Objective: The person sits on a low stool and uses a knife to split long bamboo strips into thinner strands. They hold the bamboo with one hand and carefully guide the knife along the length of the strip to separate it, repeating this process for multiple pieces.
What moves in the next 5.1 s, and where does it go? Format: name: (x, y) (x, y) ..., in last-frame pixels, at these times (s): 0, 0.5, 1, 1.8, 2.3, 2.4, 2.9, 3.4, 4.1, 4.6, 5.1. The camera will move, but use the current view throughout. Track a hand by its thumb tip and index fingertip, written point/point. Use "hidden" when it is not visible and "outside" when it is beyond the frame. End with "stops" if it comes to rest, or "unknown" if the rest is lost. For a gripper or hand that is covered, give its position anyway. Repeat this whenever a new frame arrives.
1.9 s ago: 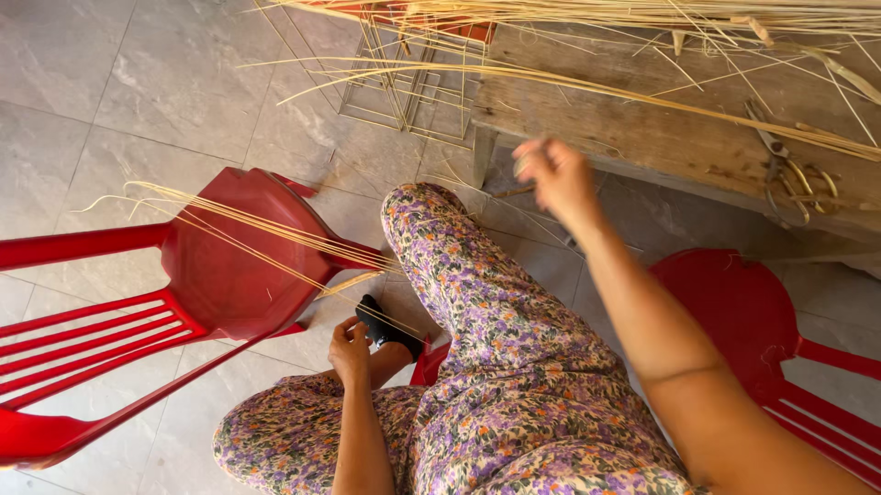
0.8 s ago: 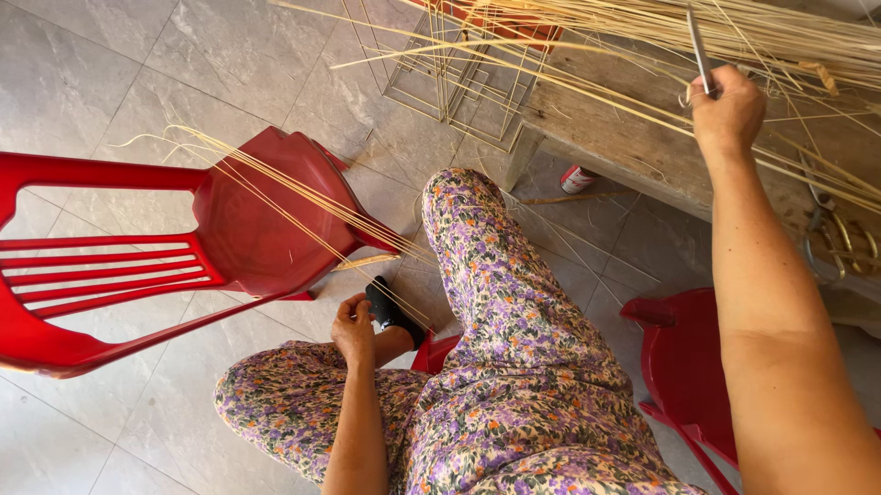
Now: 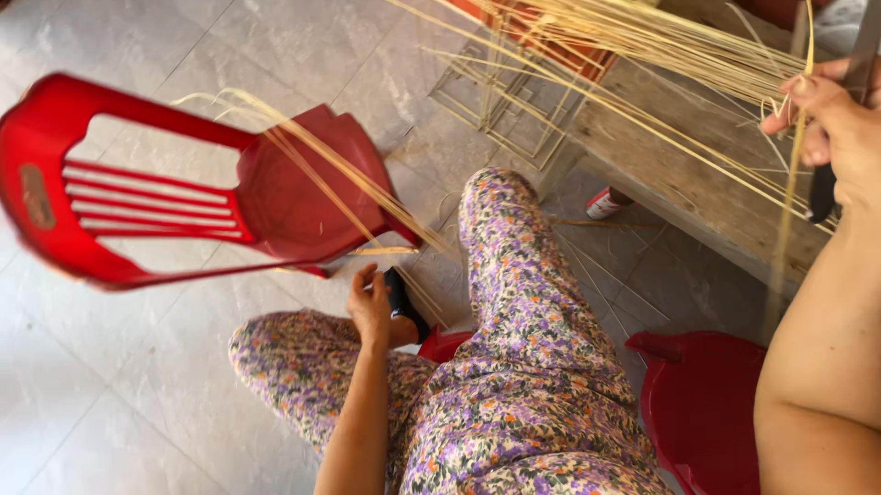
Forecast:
black-handled knife: (849, 103) (497, 113) (462, 213) (456, 273) (439, 336) (438, 342) (440, 348) (440, 349) (464, 357) (450, 316) (428, 292)
long bamboo strip: (797, 144) (495, 202) (384, 230) (406, 273) (381, 289) (379, 292) (376, 296) (378, 296) (388, 273) (401, 286) (396, 277)
left hand: (378, 273)/(375, 266) (523, 336)/(528, 292) (399, 242)/(399, 223) (419, 298)/(402, 281) (418, 302)/(392, 272) (419, 306)/(391, 274) (419, 314)/(393, 279) (415, 309)/(390, 276) (379, 329)/(325, 293) (412, 426)/(411, 422) outside/(287, 458)
right hand: (802, 81)/(795, 85) (466, 125)/(465, 129) (442, 225)/(429, 208) (435, 290)/(438, 297) (441, 340)/(407, 273) (438, 345)/(400, 275) (440, 350)/(402, 292) (438, 351)/(402, 287) (441, 339)/(406, 288) (436, 312)/(410, 277) (402, 279)/(387, 258)

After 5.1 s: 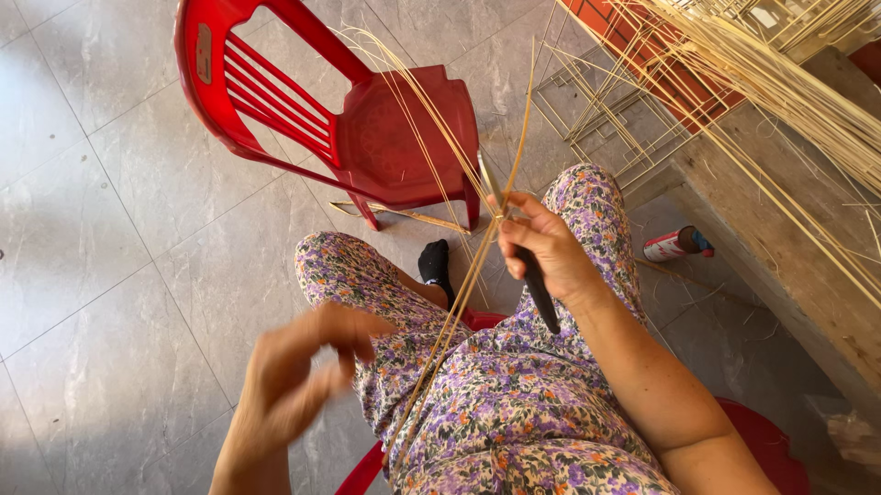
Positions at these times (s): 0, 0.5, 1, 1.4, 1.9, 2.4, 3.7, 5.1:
black-handled knife: (520, 247) (472, 251) (544, 206) (491, 243) (470, 267) (550, 228) (568, 219) (722, 197)
long bamboo strip: (496, 223) (463, 211) (508, 230) (478, 246) (466, 238) (515, 234) (522, 234) (400, 200)
left hand: (357, 364)/(387, 327) (432, 285)/(452, 274) (361, 391)/(379, 393) (399, 361)/(410, 305) (434, 310)/(447, 305) (379, 371)/(397, 374) (413, 323)/(428, 337) (331, 308)/(354, 308)
right hand: (504, 226)/(492, 203) (457, 252)/(451, 217) (529, 212)/(533, 165) (481, 268)/(477, 221) (463, 290)/(454, 239) (536, 239)/(540, 191) (551, 230)/(561, 187) (707, 177)/(719, 153)

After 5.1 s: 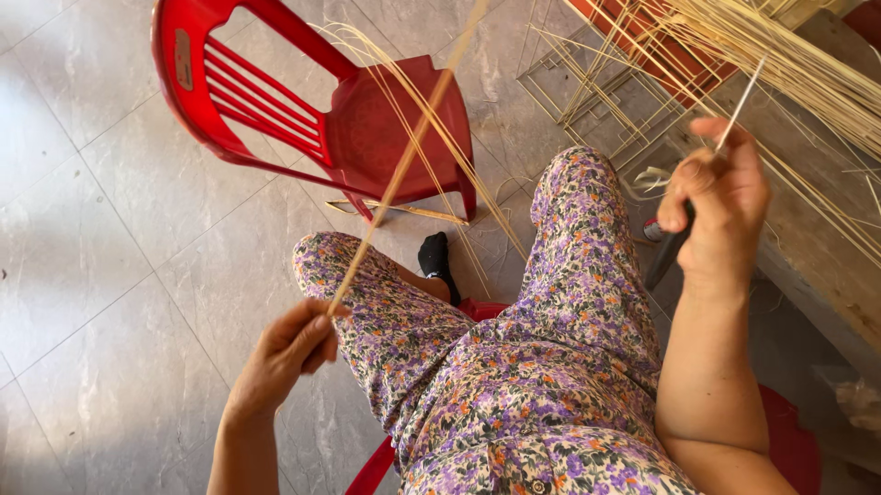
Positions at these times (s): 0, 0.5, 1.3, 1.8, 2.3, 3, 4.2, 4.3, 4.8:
black-handled knife: (702, 179) (477, 292) (585, 85) (488, 192) (479, 235) (499, 265) (803, 172) (806, 171) (789, 168)
long bamboo strip: (385, 203) (421, 135) (507, 225) (381, 146) (419, 131) (419, 162) (424, 129) stops
long bamboo strip: hidden hidden hidden hidden hidden hidden (849, 208) (849, 208) (824, 201)
left hand: (323, 316)/(347, 314) (410, 115)/(430, 98) (479, 279)/(499, 267) (360, 98)/(374, 81) (410, 110)/(418, 106) (437, 193)/(426, 179) (437, 225)/(433, 215) (434, 228)/(431, 220) (428, 230)/(429, 225)
right hand: (686, 159)/(697, 134) (447, 304)/(423, 301) (544, 68)/(531, 74) (453, 180)/(439, 181) (463, 235)/(456, 234) (494, 267)/(490, 267) (788, 180)/(806, 170) (791, 178)/(806, 175) (780, 176)/(798, 167)

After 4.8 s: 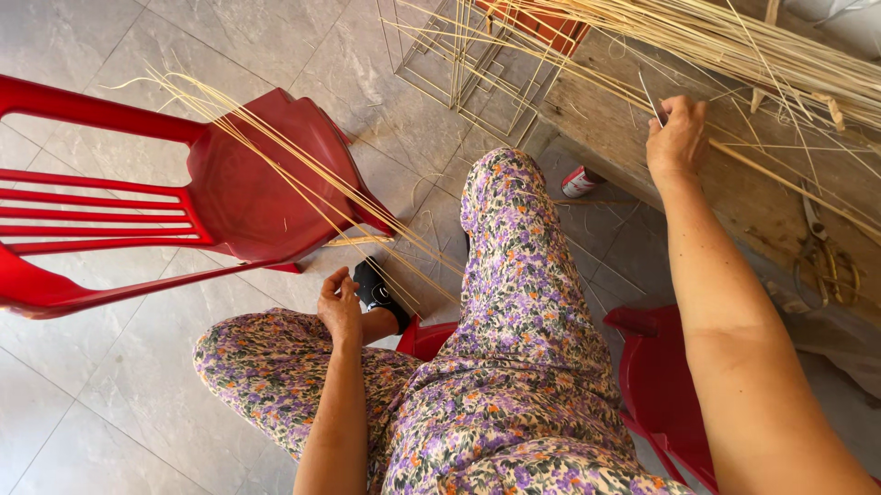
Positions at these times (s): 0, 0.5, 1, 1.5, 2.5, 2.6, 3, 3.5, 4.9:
black-handled knife: (657, 111) (661, 102) (680, 97) (679, 113) (535, 183) (550, 181) (729, 56) (659, 125) (386, 371)
long bamboo strip: (695, 135) (677, 121) (673, 115) (654, 114) (472, 199) (457, 209) (428, 239) (316, 231) (357, 341)
thin bamboo strand: hidden (676, 122) (672, 116) (651, 116) (493, 224) (496, 173) (680, 118) (573, 141) (573, 141)
left hand: (347, 276)/(346, 270) (345, 277)/(346, 272) (344, 278)/(345, 272) (345, 278)/(346, 272) (467, 199)/(483, 198) (456, 207)/(470, 211) (418, 232)/(421, 226) (376, 249)/(372, 234) (374, 286)/(376, 262)
right hand: (652, 122)/(664, 109) (652, 107)/(660, 107) (663, 110)/(669, 106) (650, 100)/(649, 97) (526, 197)/(529, 191) (544, 189)/(546, 183) (715, 69)/(712, 69) (644, 134)/(633, 138) (364, 399)/(362, 388)

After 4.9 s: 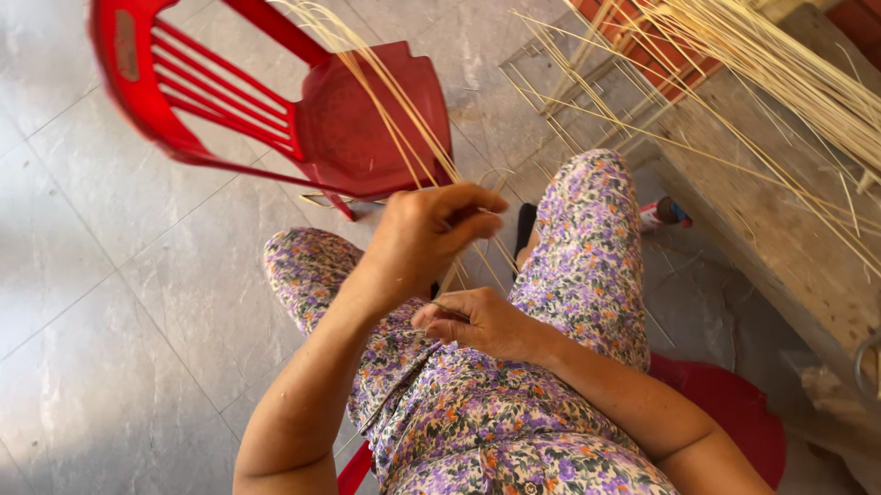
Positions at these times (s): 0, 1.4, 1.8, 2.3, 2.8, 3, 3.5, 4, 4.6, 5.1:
black-handled knife: (452, 313) (528, 306) (527, 306) (529, 305) (554, 281) (582, 268) (582, 271) (584, 263) (573, 267) (535, 287)
long bamboo strip: (452, 268) (489, 249) (488, 247) (495, 247) (510, 239) (508, 246) (477, 259) (493, 240) (515, 220) (496, 226)
left hand: (492, 218)/(498, 197) (484, 262)/(486, 234) (483, 261)/(487, 234) (484, 261)/(491, 235) (488, 276)/(501, 241) (492, 275)/(502, 251) (482, 272)/(487, 251) (467, 274)/(475, 251) (457, 278)/(465, 241) (446, 253)/(458, 224)
right hand: (429, 330)/(422, 323) (536, 279)/(506, 229) (535, 279)/(505, 229) (539, 274)/(508, 234) (566, 252)/(538, 207) (604, 234)/(568, 186) (604, 225)/(565, 189) (602, 219)/(559, 182) (580, 230)/(536, 190) (545, 251)/(508, 213)

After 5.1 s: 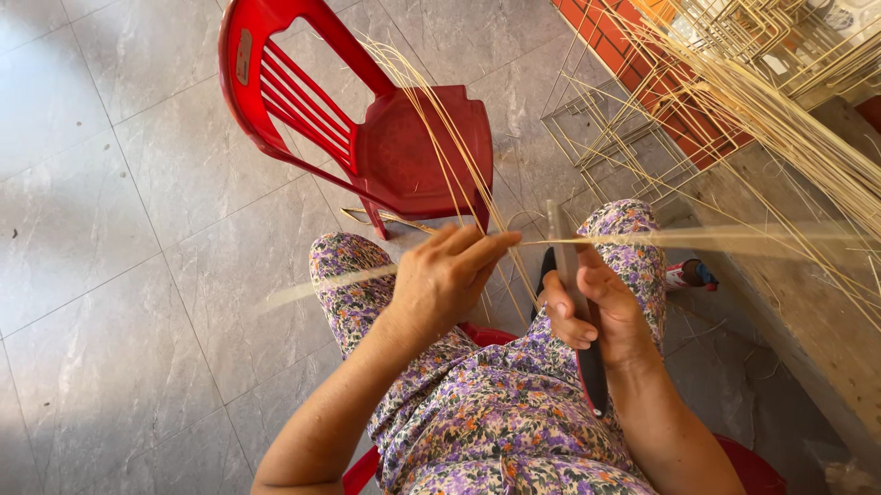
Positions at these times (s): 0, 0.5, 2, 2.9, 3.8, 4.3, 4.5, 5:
black-handled knife: (577, 305) (608, 183) (535, 244) (546, 240) (592, 218) (575, 229) (610, 209) (731, 191)
long bamboo strip: (551, 242) (612, 191) (516, 233) (523, 232) (543, 234) (545, 227) (541, 237) (582, 240)
left hand: (500, 258)/(519, 233) (596, 182)/(574, 150) (486, 263)/(504, 284) (495, 254)/(515, 272) (464, 295)/(489, 303) (484, 279)/(499, 297) (474, 292)/(488, 311) (429, 323)/(444, 342)
right hand: (593, 272)/(562, 234) (608, 207)/(621, 161) (512, 255)/(518, 211) (524, 251)/(531, 212) (567, 225)/(577, 188) (552, 237)/(558, 202) (586, 217)/(590, 185) (713, 166)/(722, 141)

